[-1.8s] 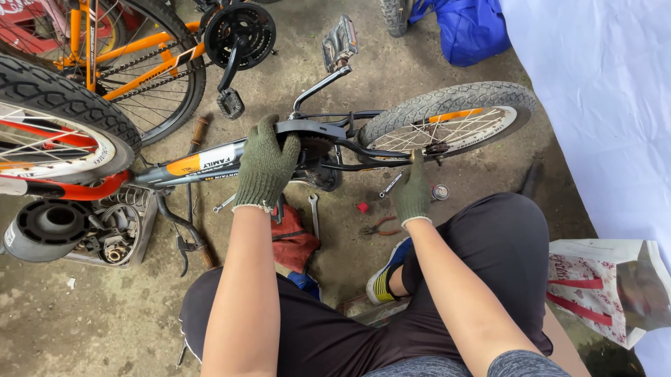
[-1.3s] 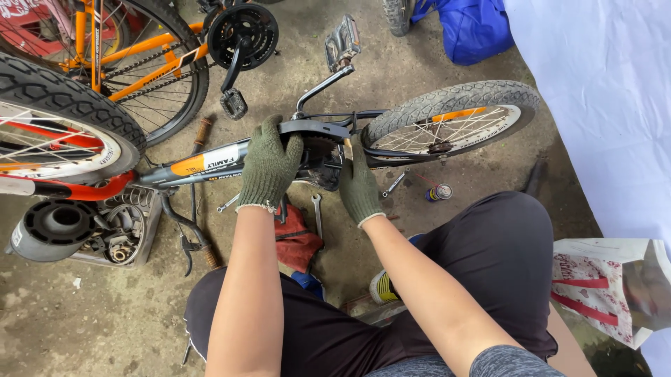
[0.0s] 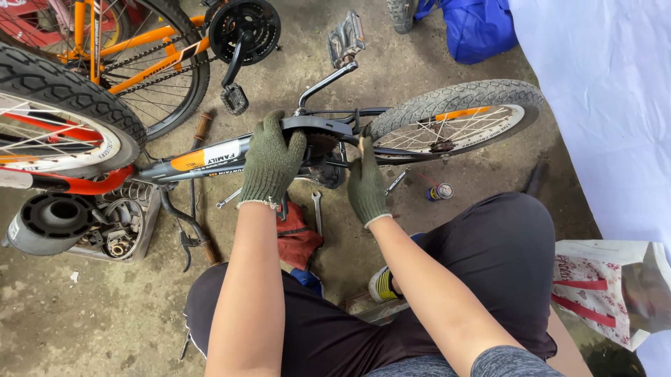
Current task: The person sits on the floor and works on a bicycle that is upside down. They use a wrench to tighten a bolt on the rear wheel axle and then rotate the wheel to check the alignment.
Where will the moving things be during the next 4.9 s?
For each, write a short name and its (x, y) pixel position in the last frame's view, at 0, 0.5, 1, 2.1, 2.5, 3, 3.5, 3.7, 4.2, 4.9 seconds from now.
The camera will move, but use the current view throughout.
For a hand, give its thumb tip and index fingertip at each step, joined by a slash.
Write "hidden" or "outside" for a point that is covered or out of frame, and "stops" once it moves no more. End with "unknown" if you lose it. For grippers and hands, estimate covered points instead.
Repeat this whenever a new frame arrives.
small wooden-handled brush: (362, 145) (399, 151) (431, 153) (418, 157) (424, 154) (342, 143) (421, 153) (423, 154) (366, 147) (412, 152)
right hand: (360, 166)/(365, 138) (401, 157)/(401, 143) (424, 160)/(428, 150) (417, 162)/(424, 145) (420, 168)/(429, 145) (343, 148)/(339, 138) (417, 160)/(424, 145) (420, 157)/(422, 153) (363, 166)/(369, 141) (407, 164)/(418, 141)

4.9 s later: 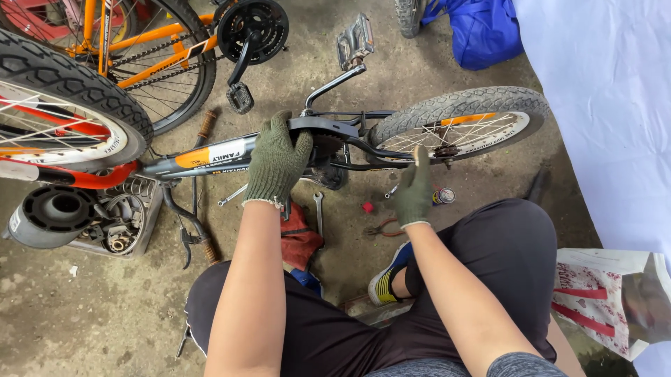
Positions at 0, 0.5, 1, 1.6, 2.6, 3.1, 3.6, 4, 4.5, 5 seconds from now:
small wooden-handled brush: (416, 155) (417, 162) (353, 144) (426, 158) (375, 146) (426, 156) (355, 152) (377, 155) (430, 158) (366, 148)
right hand: (411, 167)/(422, 144) (416, 156)/(419, 151) (353, 151)/(350, 133) (421, 172)/(430, 151) (372, 156)/(377, 131) (424, 172)/(433, 150) (354, 175)/(364, 142) (381, 149)/(375, 154) (426, 176)/(431, 153) (364, 161)/(369, 139)

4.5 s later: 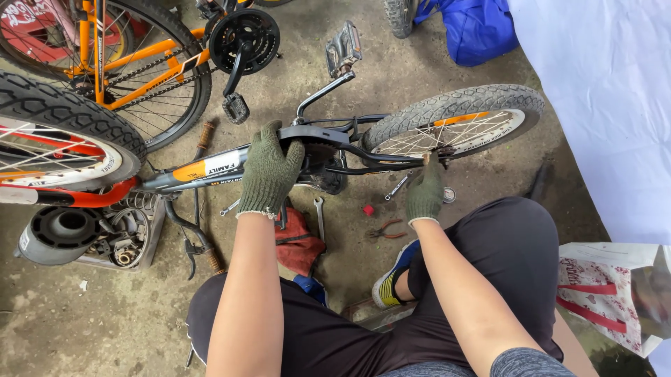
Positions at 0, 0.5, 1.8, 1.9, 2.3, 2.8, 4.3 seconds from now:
small wooden-handled brush: (427, 158) (360, 152) (374, 159) (355, 152) (374, 162) (431, 158) (423, 148)
right hand: (424, 177)/(427, 153) (358, 166)/(362, 143) (369, 178)/(379, 150) (354, 169)/(362, 144) (371, 168)/(369, 153) (423, 179)/(435, 153) (419, 165)/(428, 141)

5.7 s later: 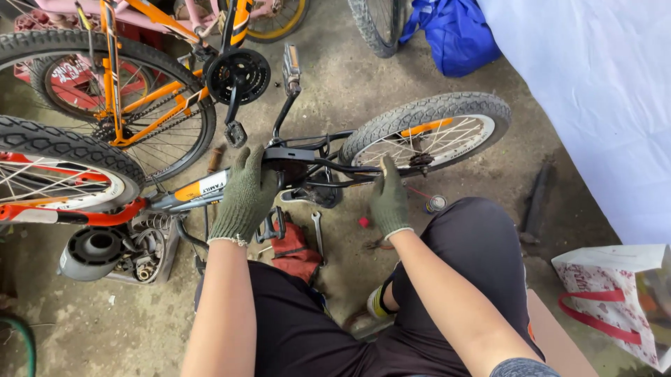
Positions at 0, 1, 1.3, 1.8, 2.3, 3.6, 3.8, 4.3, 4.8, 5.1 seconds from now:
small wooden-handled brush: (383, 167) (309, 172) (378, 170) (392, 169) (324, 171) (373, 177) (338, 175) (341, 171) (400, 171) (388, 173)
left hand: (271, 175)/(260, 143) (282, 156)/(262, 138) (285, 155)/(261, 138) (291, 159)/(261, 138) stops
right hand: (379, 176)/(382, 153) (309, 187)/(306, 164) (379, 183)/(378, 159) (389, 186)/(396, 165) (331, 160)/(328, 171) (366, 191)/(378, 169) (331, 193)/(339, 170) (335, 181)/(333, 157) (399, 188)/(402, 165) (383, 193)/(393, 168)

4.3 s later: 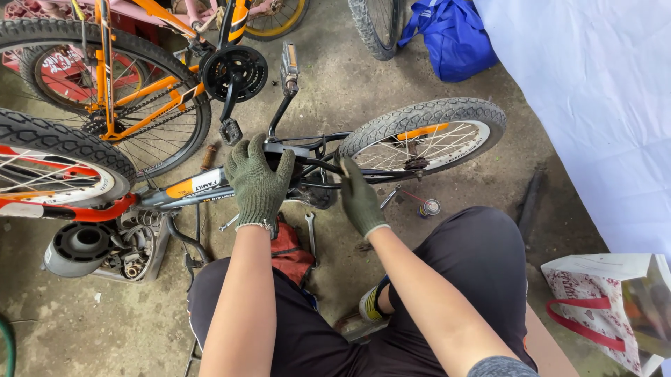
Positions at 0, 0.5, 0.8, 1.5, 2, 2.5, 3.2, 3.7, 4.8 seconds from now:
small wooden-handled brush: (344, 168) (403, 169) (391, 171) (343, 168) (402, 169) (364, 171) (408, 168) (397, 172) (413, 171)
left hand: (291, 154)/(263, 135) (295, 153)/(266, 134) (294, 154)/(267, 135) (294, 155)/(267, 136) (295, 155)/(267, 136) (292, 150)/(269, 139) (291, 148)/(272, 143) (288, 147)/(269, 141) (291, 145)/(276, 141)
right hand: (338, 178)/(337, 154) (402, 186)/(405, 163) (386, 191)/(396, 165) (339, 184)/(336, 156) (400, 186)/(405, 163) (359, 188)/(366, 165) (404, 177)/(413, 154) (389, 179)/(384, 186) (408, 188)/(412, 166)

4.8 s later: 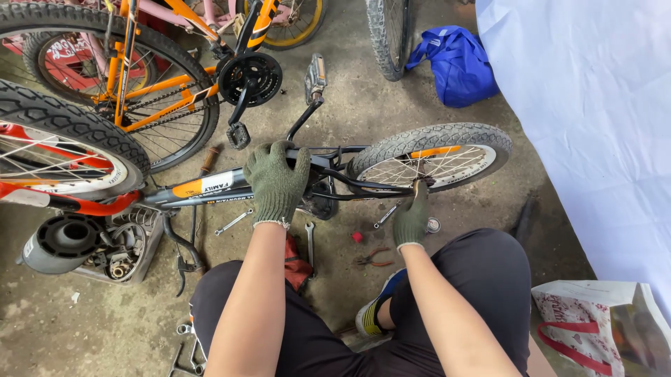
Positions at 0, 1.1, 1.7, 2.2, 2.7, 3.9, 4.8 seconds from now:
small wooden-handled brush: (416, 186) (351, 184) (367, 189) (402, 187) (352, 187) (376, 190) (415, 189)
right hand: (411, 202)/(416, 182) (342, 191)/(358, 178) (363, 196)/(367, 178) (400, 204)/(407, 182) (344, 201)/(356, 180) (366, 204)/(379, 188) (409, 196)/(415, 185)

